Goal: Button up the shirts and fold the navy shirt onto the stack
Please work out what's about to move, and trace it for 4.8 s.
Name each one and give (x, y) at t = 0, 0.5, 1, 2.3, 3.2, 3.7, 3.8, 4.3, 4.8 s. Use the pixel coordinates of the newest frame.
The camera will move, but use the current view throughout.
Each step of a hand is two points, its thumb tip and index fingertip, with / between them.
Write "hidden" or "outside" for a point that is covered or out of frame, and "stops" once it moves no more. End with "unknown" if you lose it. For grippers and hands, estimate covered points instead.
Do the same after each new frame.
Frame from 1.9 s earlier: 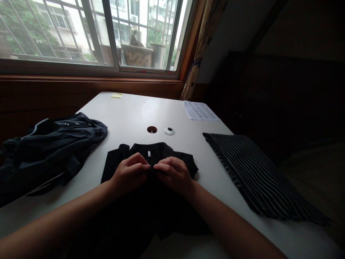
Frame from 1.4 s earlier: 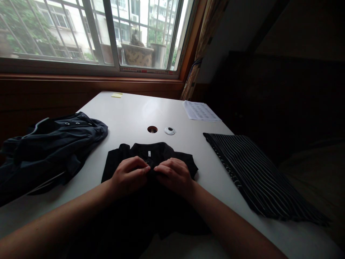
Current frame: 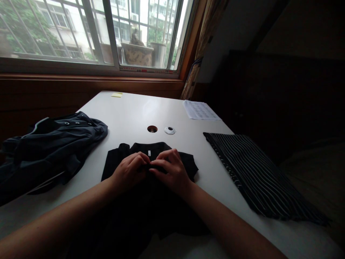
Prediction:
left hand: (144, 167)/(145, 169) (143, 168)/(148, 169) (146, 171)/(153, 166) (149, 168)/(149, 168) (146, 161)/(147, 159) (141, 155)/(143, 154) (141, 155)/(143, 153) (141, 155)/(145, 154) (150, 175)/(157, 162)
right hand: (151, 169)/(152, 165) (152, 170)/(152, 167) (156, 168)/(156, 166) (159, 170)/(155, 168) (172, 155)/(171, 154) (174, 154)/(172, 151) (174, 154)/(170, 149) (163, 160)/(160, 157) (168, 155)/(166, 153)

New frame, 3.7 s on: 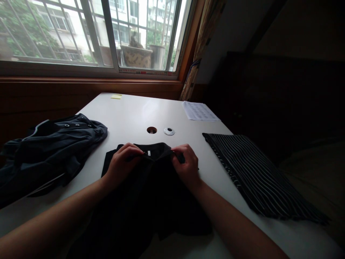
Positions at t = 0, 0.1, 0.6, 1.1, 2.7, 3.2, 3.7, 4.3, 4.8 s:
black collared shirt: (148, 199) (149, 198) (149, 200) (153, 200) hidden (53, 170) (26, 165) stops
left hand: (141, 156)/(143, 155) (141, 156)/(143, 155) (141, 156)/(145, 155) (150, 176)/(157, 162) unknown
right hand: (174, 154)/(171, 152) (173, 155)/(169, 150) (163, 161)/(160, 158) (168, 156)/(166, 154) (188, 143)/(184, 142) (186, 145)/(181, 144) (186, 144)/(182, 145) (216, 146)/(218, 143) (213, 142)/(211, 145)

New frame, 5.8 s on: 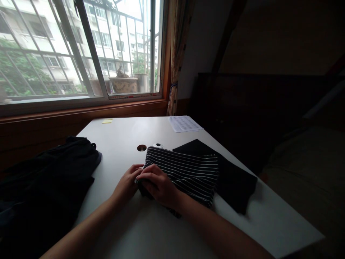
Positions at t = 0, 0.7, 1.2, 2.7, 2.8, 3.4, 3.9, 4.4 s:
black shirt with white stripes: (183, 176) (145, 187) (155, 184) (140, 166) (134, 161) (134, 174) (146, 206) (163, 203)
left hand: (142, 178)/(148, 171) (110, 159)/(110, 152) (122, 159)/(120, 152) (106, 152)/(109, 149) (97, 146)/(99, 143) (77, 187)/(75, 182) (110, 227)/(118, 230) (135, 205)/(142, 186)
right hand: (144, 185)/(138, 180) (168, 162)/(170, 160) (172, 158)/(175, 160) (214, 135)/(210, 135) (219, 134)/(214, 134) (211, 138)/(210, 141) (158, 175)/(154, 165) (188, 172)/(187, 173)

